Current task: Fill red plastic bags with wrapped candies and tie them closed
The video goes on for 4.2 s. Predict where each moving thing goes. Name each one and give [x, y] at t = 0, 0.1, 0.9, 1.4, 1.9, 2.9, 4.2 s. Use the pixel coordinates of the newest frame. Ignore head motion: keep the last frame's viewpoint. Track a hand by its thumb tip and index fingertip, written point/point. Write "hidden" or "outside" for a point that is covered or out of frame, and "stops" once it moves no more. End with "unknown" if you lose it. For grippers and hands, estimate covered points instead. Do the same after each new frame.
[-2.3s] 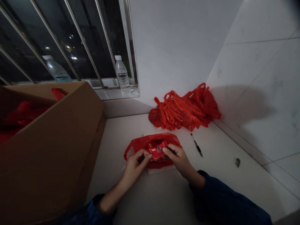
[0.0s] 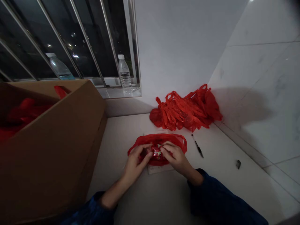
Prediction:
red candy packet with white dots: [166, 154] [166, 154] [166, 154] [168, 152] [169, 143] [159, 150] [158, 148]
left hand: [151, 154]/[153, 148] [153, 154]/[153, 152] [150, 151]/[151, 146] [156, 162]/[160, 161] [158, 161]/[161, 162] [158, 159]/[160, 161] [158, 159]/[155, 169]
right hand: [162, 148]/[163, 156] [161, 150]/[161, 158] [173, 143]/[170, 143] [168, 154]/[168, 148] [171, 146]/[170, 140] [166, 149]/[167, 156] [163, 151]/[162, 152]

